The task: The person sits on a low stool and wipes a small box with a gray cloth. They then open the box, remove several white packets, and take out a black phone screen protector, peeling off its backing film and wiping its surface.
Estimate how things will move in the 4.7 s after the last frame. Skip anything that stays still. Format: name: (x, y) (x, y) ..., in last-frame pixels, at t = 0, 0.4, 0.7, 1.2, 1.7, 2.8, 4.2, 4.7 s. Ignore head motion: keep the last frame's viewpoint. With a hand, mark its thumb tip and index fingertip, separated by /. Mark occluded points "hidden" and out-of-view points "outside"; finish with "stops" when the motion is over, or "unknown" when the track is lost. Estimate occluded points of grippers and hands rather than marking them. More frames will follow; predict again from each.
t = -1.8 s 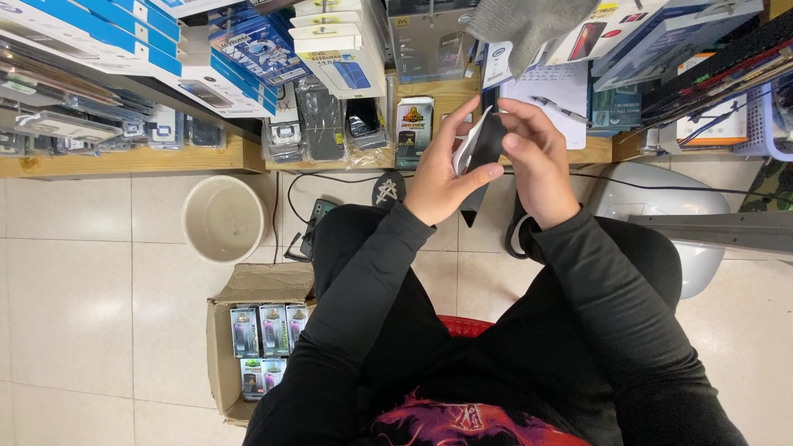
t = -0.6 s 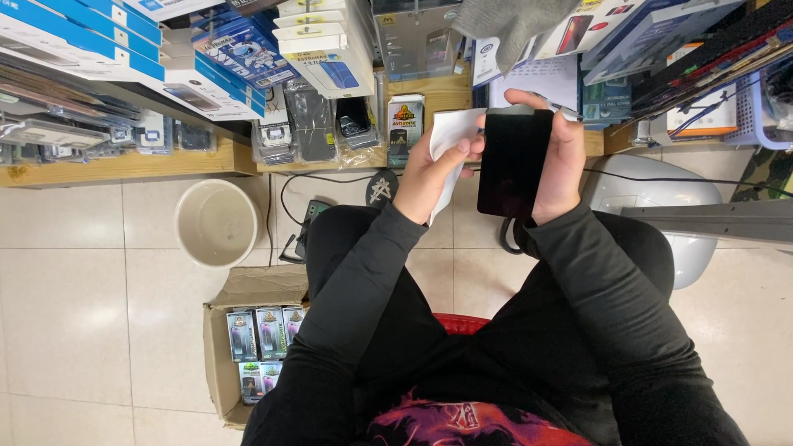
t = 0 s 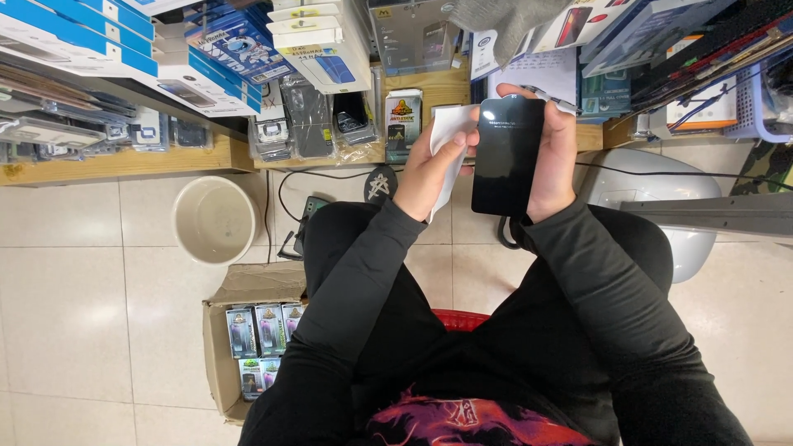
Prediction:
black screen protector with gold logo: (507, 157) (508, 162) (508, 159) (494, 151) (504, 151) (508, 158) (457, 143) (456, 140)
white paper sleeve: (447, 149) (452, 155) (448, 151) (439, 145) (452, 143) (444, 144) (439, 209) (438, 207)
left hand: (462, 132)/(471, 117) (463, 137)/(477, 115) (462, 134)/(473, 111) (448, 128)/(462, 108) (458, 125)/(468, 104) (464, 130)/(459, 97) (425, 128)/(478, 122) (425, 123)/(475, 120)
right hand: (551, 108)/(498, 90) (552, 111)/(502, 98) (549, 109)/(497, 95) (535, 105)/(479, 89) (550, 103)/(491, 86) (557, 110)/(505, 82) (515, 99)/(507, 124) (503, 106)/(497, 125)

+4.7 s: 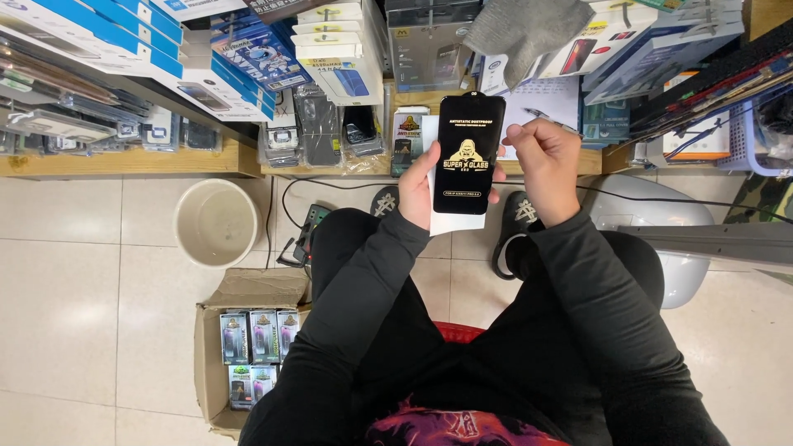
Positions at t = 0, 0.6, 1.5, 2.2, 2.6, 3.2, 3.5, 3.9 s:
black screen protector with gold logo: (467, 155) (462, 153) (477, 156) (573, 117) (560, 119) (536, 122) (522, 118) hidden
white paper sleeve: (446, 218) (446, 219) (444, 173) (471, 147) (472, 152) (496, 166) (488, 179) (484, 177)
left hand: (439, 137)/(486, 137) (436, 130)/(485, 133) (459, 152)/(489, 135) (472, 148)/(477, 142) (478, 152)/(480, 140) (502, 174)/(509, 147) (488, 159)/(506, 141) (473, 147)/(500, 128)
right hand: (512, 126)/(506, 144) (495, 137)/(495, 161) (533, 123)/(512, 109) (654, 94)/(624, 73) (617, 99)/(607, 75) (540, 113)/(562, 83) (538, 121)/(528, 96) (515, 140)/(507, 123)

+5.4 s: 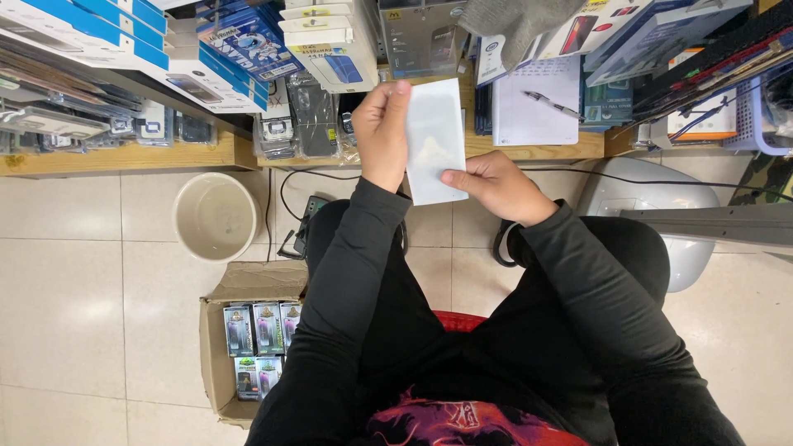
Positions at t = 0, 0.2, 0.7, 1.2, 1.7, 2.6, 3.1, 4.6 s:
white paper sleeve: (435, 142) (441, 131) (495, 155) (471, 176) (438, 152) (423, 146) (410, 117) (410, 124)
left hand: (403, 83)/(412, 102) (392, 89)/(412, 98) (487, 140)/(477, 148) (476, 131)/(473, 143) (394, 82)/(426, 94) (413, 156)/(408, 148) (398, 144)/(392, 133) (444, 159)/(434, 169)
right hand: (444, 176)/(436, 185) (450, 163)/(474, 187) (535, 107)/(515, 123) (501, 117)/(499, 129) (443, 176)/(439, 189) (495, 141)/(491, 151) (471, 159)/(466, 151) (503, 130)/(506, 136)

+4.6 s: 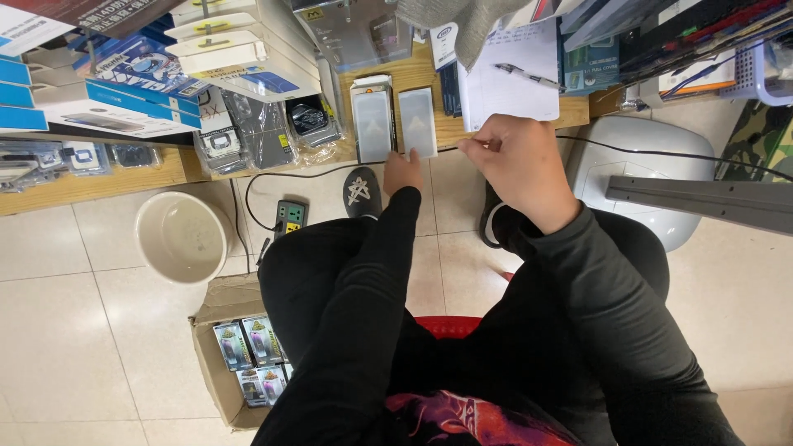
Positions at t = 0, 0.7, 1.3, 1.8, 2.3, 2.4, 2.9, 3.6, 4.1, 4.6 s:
white paper sleeve: (418, 123) (421, 134) (446, 196) (356, 302) (351, 318) (351, 330) (348, 300) (337, 289) (430, 409) (442, 434)
black screen protector with gold logo: hidden hidden hidden hidden (393, 135) (387, 133) (367, 117) (348, 108) (462, 168) (542, 122)
left hand: (413, 150)/(404, 161) (424, 159)/(424, 167) (415, 170)/(410, 185) (365, 168)/(446, 156) (359, 178)/(420, 153) (363, 178)/(425, 153) (313, 168)/(427, 158) (312, 167)/(410, 156) (437, 225)/(468, 213) (455, 257)/(518, 229)
right hand: (469, 141)/(474, 147) (478, 126)/(479, 139) (442, 152)/(438, 159) (405, 221)/(398, 230) (404, 268)/(402, 263) (400, 266)/(396, 256) (408, 238)/(405, 235) (417, 208)/(419, 211) (508, 161)/(430, 126) (635, 71)/(565, 25)

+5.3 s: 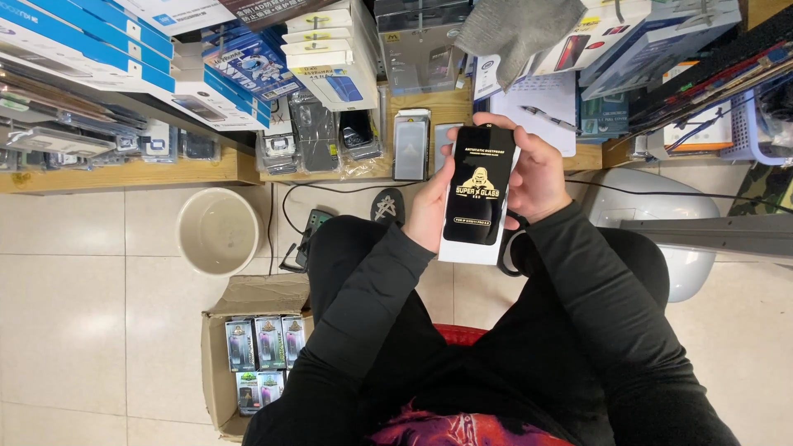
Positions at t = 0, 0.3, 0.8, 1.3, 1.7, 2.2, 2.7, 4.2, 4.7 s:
white paper sleeve: (468, 250) (464, 248) (457, 246) (452, 248) (443, 245) (412, 227) (419, 235) (432, 248) (411, 231)
black screen protector with gold logo: (478, 185) (479, 189) (469, 187) (463, 186) (456, 184) (412, 162) (432, 173) (460, 190) (423, 164)
left hand: (459, 162)/(490, 148) (462, 157)/(503, 154) (448, 142)/(495, 144) (434, 147)/(489, 145) (427, 141)/(468, 125) (373, 125)/(417, 99) (402, 131)/(447, 113) (431, 150)/(471, 152) (386, 126)/(429, 102)
right hand: (519, 129)/(478, 114) (523, 133)/(480, 114) (521, 148)/(490, 106) (497, 179)/(487, 119) (480, 191)/(465, 133) (430, 252)/(406, 205) (445, 231)/(421, 184) (483, 189)/(472, 123) (420, 258)/(395, 214)

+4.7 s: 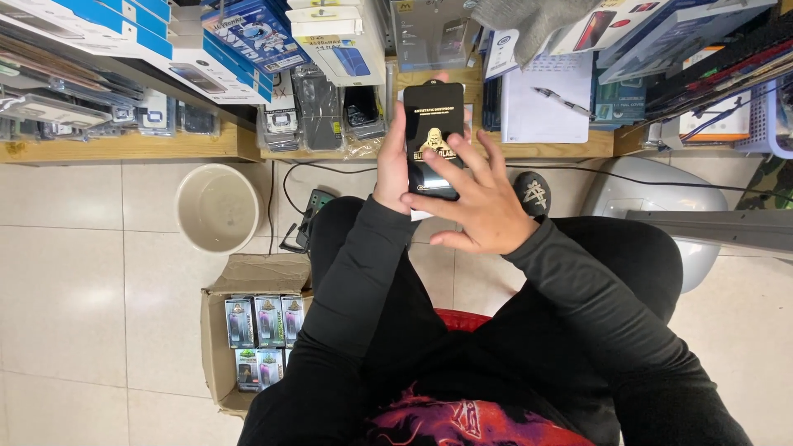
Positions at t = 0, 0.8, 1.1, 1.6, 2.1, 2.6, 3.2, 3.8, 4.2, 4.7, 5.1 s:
white paper sleeve: (420, 216) (445, 234) (444, 230) (448, 228) (451, 209) (424, 175) (424, 173) (416, 172) (446, 166) (477, 171) (469, 160)
black screen protector with gold logo: (435, 145) (475, 177) (468, 168) (463, 163) (438, 145) (396, 118) (397, 118) (425, 129) (468, 158) (492, 145) (489, 154)
left hand: (398, 103)/(444, 78) (455, 125)/(505, 119) (440, 124)/(477, 119) (429, 119)/(472, 102) (399, 98)/(459, 89) (345, 92)/(364, 60) (346, 96)/(371, 61) (380, 90)/(400, 62) (433, 119)/(463, 89) (500, 169)/(499, 110) (506, 161)/(474, 85)
right hand: (428, 244)/(403, 197) (494, 175)/(482, 108) (498, 165)/(492, 101) (501, 160)/(494, 93) (484, 172)/(466, 115) (460, 226)/(430, 173) (464, 210)/(452, 147) (445, 244)/(423, 193) (476, 210)/(447, 159) (525, 167)/(499, 111) (504, 134)/(509, 85)

